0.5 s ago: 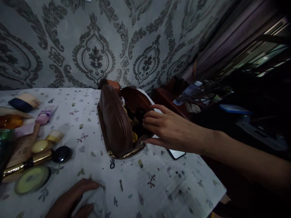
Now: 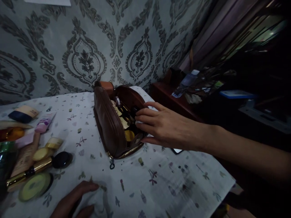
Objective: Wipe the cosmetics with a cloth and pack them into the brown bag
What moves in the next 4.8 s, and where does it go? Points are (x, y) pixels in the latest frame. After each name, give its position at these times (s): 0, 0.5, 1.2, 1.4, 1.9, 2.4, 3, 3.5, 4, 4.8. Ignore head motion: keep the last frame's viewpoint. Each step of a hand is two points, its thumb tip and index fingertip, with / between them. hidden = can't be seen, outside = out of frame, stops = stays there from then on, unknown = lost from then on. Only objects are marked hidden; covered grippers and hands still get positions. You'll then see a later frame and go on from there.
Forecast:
white wiping cloth: hidden hidden (92, 207) (91, 210) outside outside outside outside outside (78, 195)
gold and black cosmetic bottle: (31, 172) (31, 172) (31, 172) (31, 172) (31, 172) (26, 170) (35, 164) (46, 171) (51, 173) (51, 173)
right hand: (140, 139)/(139, 130) (147, 144)/(143, 147) (153, 158)/(147, 149) (136, 178)/(126, 178) (69, 172)/(69, 165) (51, 169)/(32, 163) (38, 170)/(36, 165) (53, 179)/(53, 175) (54, 194)/(56, 186) (121, 173)/(112, 162)

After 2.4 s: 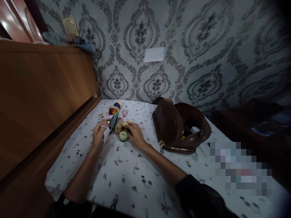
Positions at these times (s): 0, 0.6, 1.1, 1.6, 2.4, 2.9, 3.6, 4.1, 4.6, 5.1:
white wiping cloth: (106, 134) (112, 133) (114, 133) (122, 143) (143, 152) (142, 152) (142, 152) (145, 153) (138, 152) (116, 139)
gold and black cosmetic bottle: (122, 128) (126, 127) (130, 132) (129, 135) stops
left hand: (107, 128)/(107, 127) (111, 128)/(112, 125) (113, 128)/(115, 126) (121, 136)/(122, 134) (142, 146)/(142, 147) unknown
right hand: (130, 134)/(124, 126) (126, 130)/(126, 127) (132, 137)/(133, 135) (136, 141)/(137, 139) (176, 153)/(171, 144) unknown

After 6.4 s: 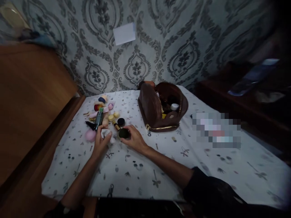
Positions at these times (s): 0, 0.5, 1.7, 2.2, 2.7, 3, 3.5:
white wiping cloth: (108, 135) (122, 138) (114, 134) (117, 138) (119, 143) (135, 129) (157, 114)
round green jar: (123, 133) (126, 136) (121, 132) (120, 136) (126, 129) (155, 106) (172, 87)
left hand: (111, 131)/(108, 126) (125, 140)/(125, 129) (114, 129)/(117, 126) unknown
right hand: (122, 137)/(122, 128) (126, 141)/(122, 136) (117, 141)/(120, 131) (116, 142)/(117, 128) (120, 136)/(125, 122) (148, 112)/(155, 98) (169, 94)/(169, 84)

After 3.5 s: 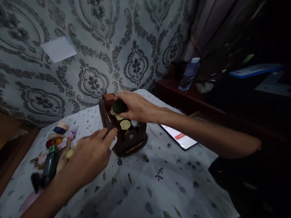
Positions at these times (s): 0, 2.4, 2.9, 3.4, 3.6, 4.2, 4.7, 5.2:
white wiping cloth: (113, 143) (107, 146) (106, 149) (106, 149) (106, 149) (109, 147) stops
round green jar: (118, 107) (116, 126) (115, 126) hidden hidden hidden hidden hidden
pink lip gloss tube: hidden hidden hidden hidden (121, 126) (129, 119) (130, 126) hidden
brown leather cosmetics bag: (124, 125) (124, 119) (123, 119) (122, 120) (121, 121) stops
left hand: (104, 146)/(117, 130) (97, 150)/(116, 130) (98, 152)/(114, 131) (97, 153)/(115, 133) (97, 153)/(116, 133) (101, 151)/(117, 133) stops

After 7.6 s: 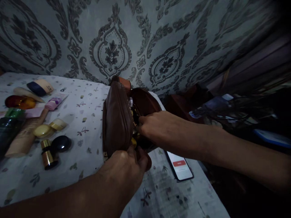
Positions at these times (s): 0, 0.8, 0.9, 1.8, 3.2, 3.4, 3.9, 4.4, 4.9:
pink lip gloss tube: hidden (144, 131) (145, 131) (152, 133) (147, 112) (140, 111) (138, 113) (135, 114) hidden
left hand: (129, 168)/(142, 152) (117, 186)/(141, 151) (118, 187)/(141, 152) (118, 183)/(141, 151) (125, 176)/(141, 152) (126, 167)/(141, 149) (123, 167)/(140, 150) (119, 167)/(140, 149) (125, 161)/(140, 149)
right hand: (148, 132)/(147, 137) (163, 126)/(156, 129) (163, 127)/(156, 129) (163, 133)/(158, 130) (154, 110)/(149, 107) (147, 110)/(144, 108) (144, 109)/(141, 109) (144, 109)/(141, 109) (127, 114)/(122, 111)

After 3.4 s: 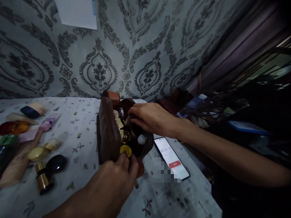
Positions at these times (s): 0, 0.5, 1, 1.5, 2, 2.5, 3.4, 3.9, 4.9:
left hand: (122, 177)/(135, 156) (119, 177)/(134, 157) (116, 178)/(134, 156) (121, 170)/(134, 156) (120, 168)/(134, 155) (123, 167)/(134, 155) (125, 173)/(134, 155) (121, 174)/(134, 156) (104, 189)/(124, 177)
right hand: (133, 119)/(131, 118) (131, 119)/(129, 118) (131, 118)/(130, 118) (118, 124)/(113, 122) (130, 96)/(128, 93) (124, 102)/(123, 103) (129, 111)/(129, 113) (127, 106)/(122, 109) (121, 143)/(129, 145)

